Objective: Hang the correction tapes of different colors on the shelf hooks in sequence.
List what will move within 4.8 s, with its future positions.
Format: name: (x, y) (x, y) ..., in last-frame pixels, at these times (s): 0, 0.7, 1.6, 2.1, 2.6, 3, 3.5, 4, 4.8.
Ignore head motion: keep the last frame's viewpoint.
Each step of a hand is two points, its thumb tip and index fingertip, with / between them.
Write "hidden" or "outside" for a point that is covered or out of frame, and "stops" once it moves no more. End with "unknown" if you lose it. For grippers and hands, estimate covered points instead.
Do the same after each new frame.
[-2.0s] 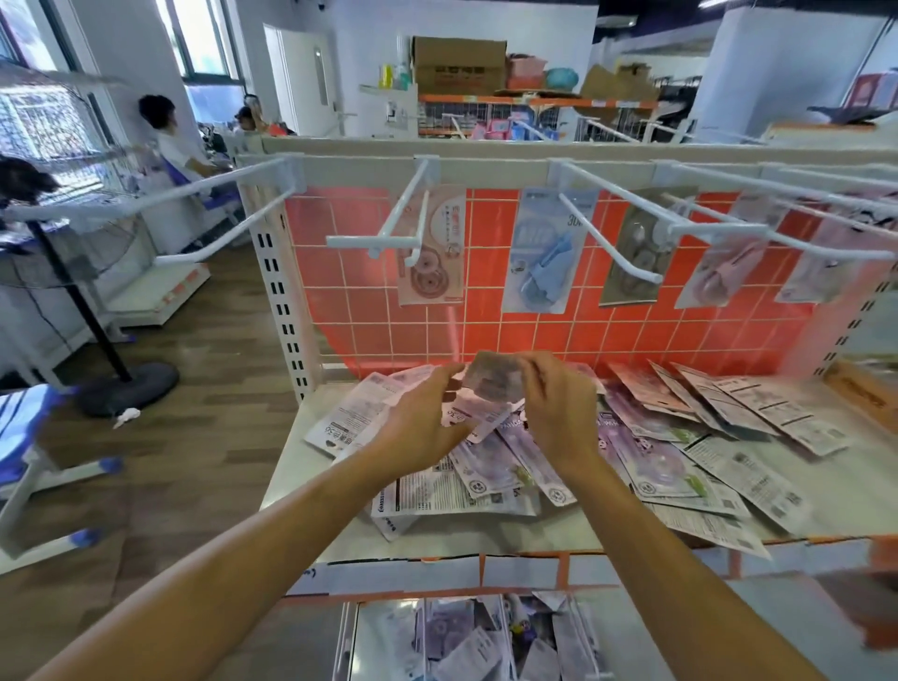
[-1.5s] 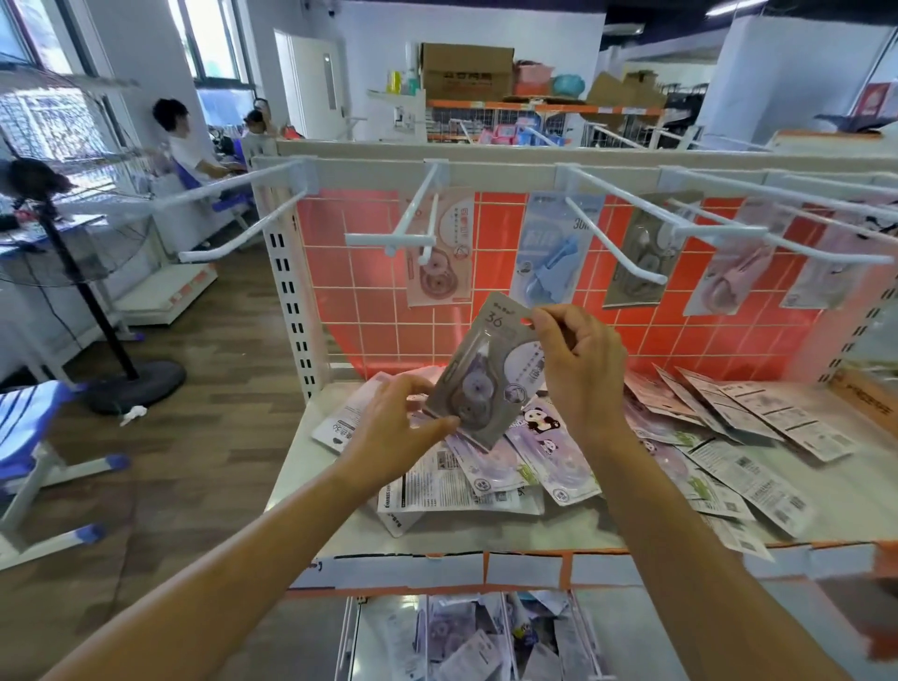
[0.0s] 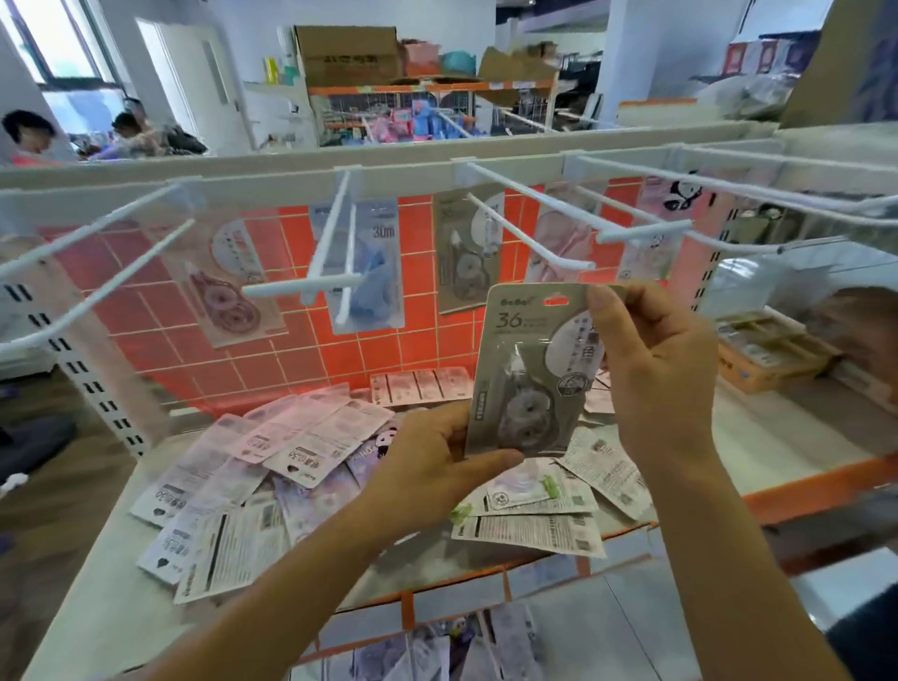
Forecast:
gray correction tape pack: (537, 369) (565, 332) (565, 337) (481, 276) (459, 252) (472, 252) stops
peach 36 correction tape pack: hidden hidden hidden (528, 378) (528, 378) (515, 382) (531, 380) (547, 387) (339, 439)
left hand: (516, 454)/(520, 427) (554, 423)/(562, 393) (551, 422)/(551, 396) (486, 317)/(462, 306) (461, 322)/(440, 323) (496, 421)/(478, 397) (515, 434)/(494, 386) (486, 412)/(486, 381) (344, 491)/(342, 471)
right hand: (595, 281)/(583, 308) (629, 239)/(621, 255) (623, 246)/(600, 276) unknown

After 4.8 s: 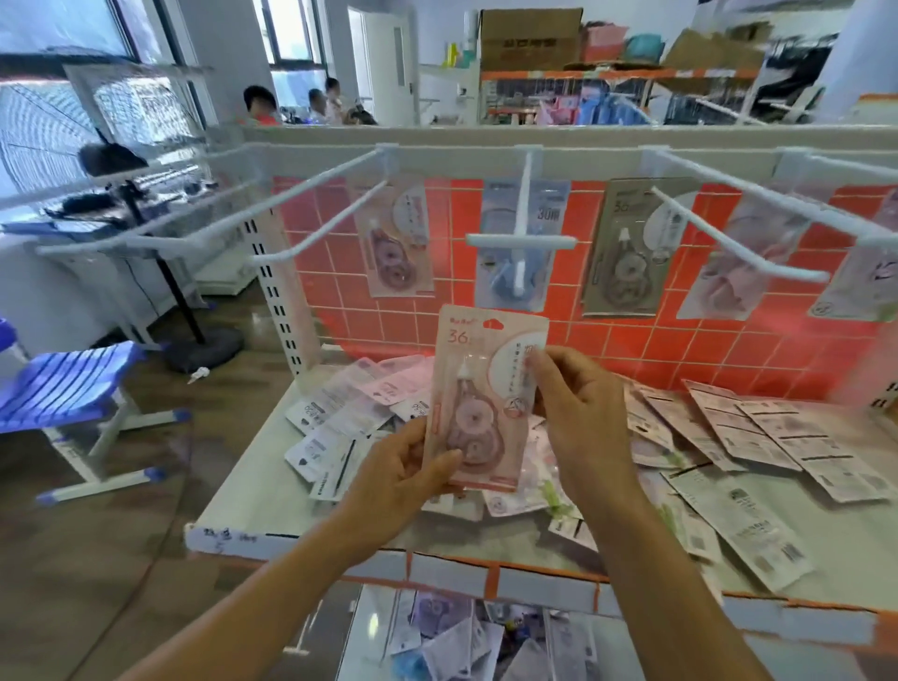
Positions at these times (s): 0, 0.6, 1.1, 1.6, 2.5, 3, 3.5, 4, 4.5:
peach 36 correction tape pack: (484, 397) (258, 363) (195, 345) (334, 271) (336, 240) stops
peach 36 correction tape pack: (446, 404) (446, 404) (446, 404) (446, 404) (445, 408) (420, 357) (357, 378) (280, 348) (326, 326)
left hand: (467, 449)/(467, 431) (334, 444)/(335, 416) (279, 427)/(291, 394) (350, 313)/(359, 315) (389, 426)/(404, 394) (376, 419)/(369, 358) (333, 444)/(341, 421) (284, 433)/(280, 399) (309, 388)/(317, 378)
right hand: (530, 348)/(511, 353) (349, 296)/(333, 307) (305, 269)/(289, 276) (390, 230)/(395, 233) (386, 430)/(421, 435) (446, 317)/(442, 336) (354, 294)/(362, 311) (273, 251)/(249, 261) (350, 253)/(346, 262)

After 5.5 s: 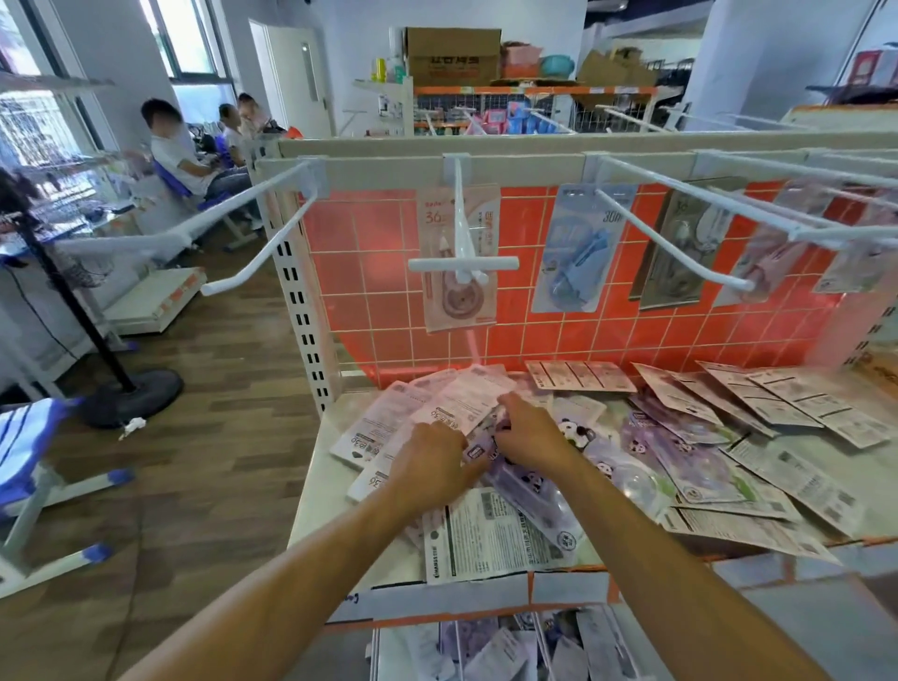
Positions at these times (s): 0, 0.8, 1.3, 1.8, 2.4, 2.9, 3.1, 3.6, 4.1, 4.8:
purple panda correction tape pack: (530, 489) (486, 407) (386, 389) (262, 389) (227, 370) (311, 278) (323, 260) (329, 253) stops
pink panda correction tape pack: (491, 536) (491, 536) (491, 536) (491, 536) (491, 536) (491, 536) (491, 536) (473, 532) (457, 529) (473, 468)
left hand: (493, 455)/(459, 459) (439, 369)/(444, 365) (364, 363)/(392, 375) (331, 444)/(333, 406) (272, 443)/(285, 396) (321, 295)/(302, 304) (333, 273)/(328, 293) (401, 521)/(433, 469) (441, 509)/(447, 483) (455, 546)/(458, 512)
right hand: (503, 434)/(493, 406) (486, 343)/(484, 345) (411, 311)/(407, 306) (297, 302)/(288, 292) (267, 279)/(256, 276) (332, 206)/(335, 213) (343, 197)/(352, 203) (441, 479)/(431, 465) (467, 547)/(455, 479) (492, 428)/(474, 417)

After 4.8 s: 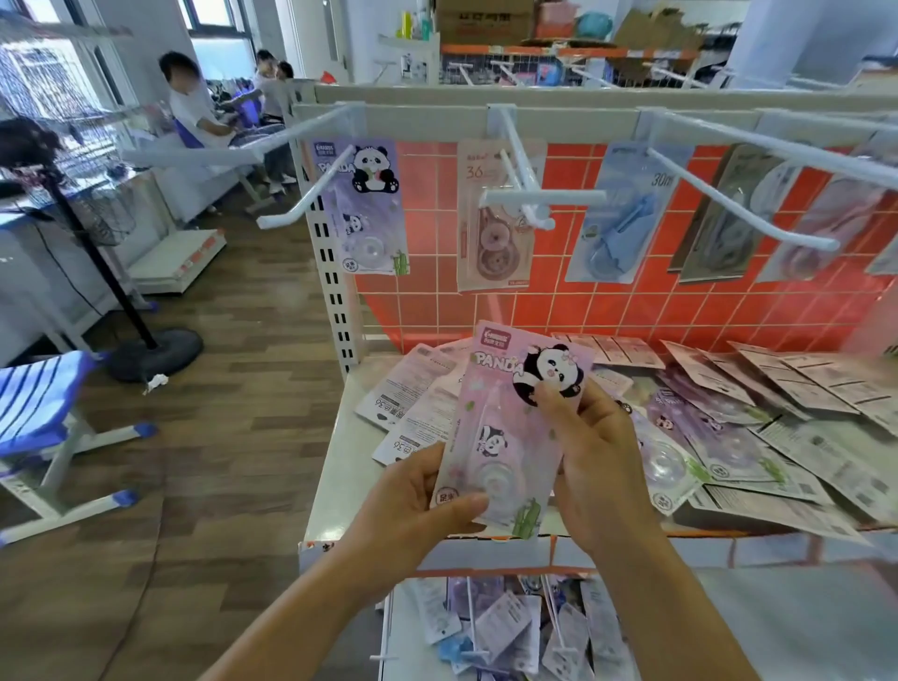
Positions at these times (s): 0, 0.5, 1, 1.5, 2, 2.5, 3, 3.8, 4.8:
pink panda correction tape pack: (511, 428) (595, 391) outside outside outside outside outside outside outside
pink 30m correction tape pack: (853, 393) (853, 393) (853, 393) (853, 393) (853, 393) (853, 393) (853, 393) (853, 393) outside
left hand: (488, 502)/(491, 471) (553, 476)/(552, 438) (771, 465)/(777, 445) outside outside outside outside (882, 281)/(883, 295) outside
right hand: (535, 388)/(515, 377) (613, 397)/(582, 393) (874, 395)/(835, 399) outside outside outside outside outside outside

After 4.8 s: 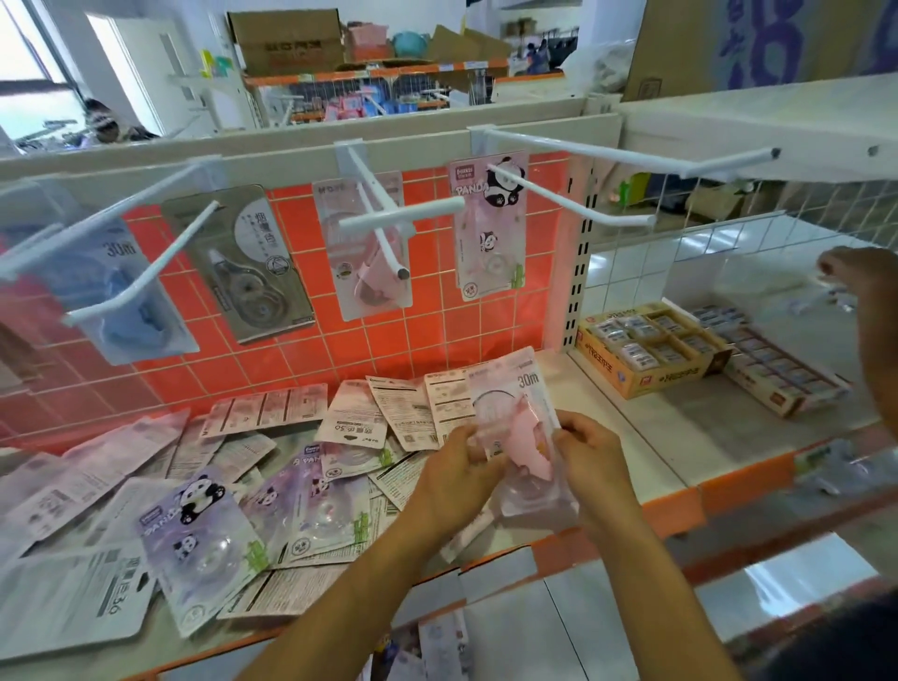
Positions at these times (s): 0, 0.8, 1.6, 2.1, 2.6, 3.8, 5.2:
pink 30m correction tape pack: (516, 433) (406, 403) (420, 371) (416, 361) (404, 336) (369, 250) (369, 250)
blue 30m correction tape pack: (449, 403) hidden hidden hidden hidden (458, 409) (366, 457)
left hand: (502, 450)/(489, 422) (410, 463)/(395, 416) (419, 455)/(403, 391) (422, 449)/(403, 385) (406, 411)/(392, 364) (434, 443)/(425, 420) (362, 497)/(336, 455)
right hand: (552, 438)/(528, 423) (434, 407)/(428, 407) (448, 393)/(449, 376) (452, 389)/(454, 364) (427, 346)/(431, 341) (431, 430)/(462, 405) (385, 463)/(380, 457)

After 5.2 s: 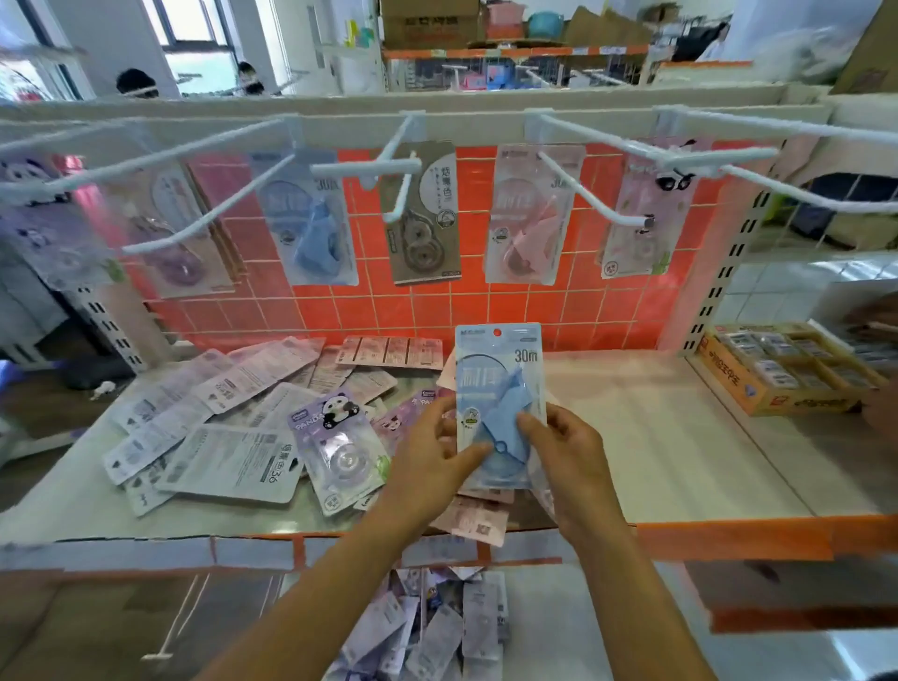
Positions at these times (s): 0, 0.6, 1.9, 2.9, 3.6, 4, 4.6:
blue 30m correction tape pack: (500, 404) (303, 367) (272, 264) (304, 221) stops
purple panda correction tape pack: (341, 449) (341, 449) (341, 449) (341, 449) (336, 457) (317, 431) (158, 381)
left hand: (494, 437)/(478, 395) (296, 432)/(267, 371) (266, 319)/(237, 263) (325, 439)/(312, 403) (319, 452)/(305, 406) (305, 451)/(283, 409) (160, 428)/(160, 407)
right hand: (517, 413)/(511, 408) (325, 412)/(330, 387) (287, 300)/(294, 285) (347, 423)/(360, 409) (358, 446)/(373, 414) (352, 427)/(341, 423) (201, 389)/(179, 391)

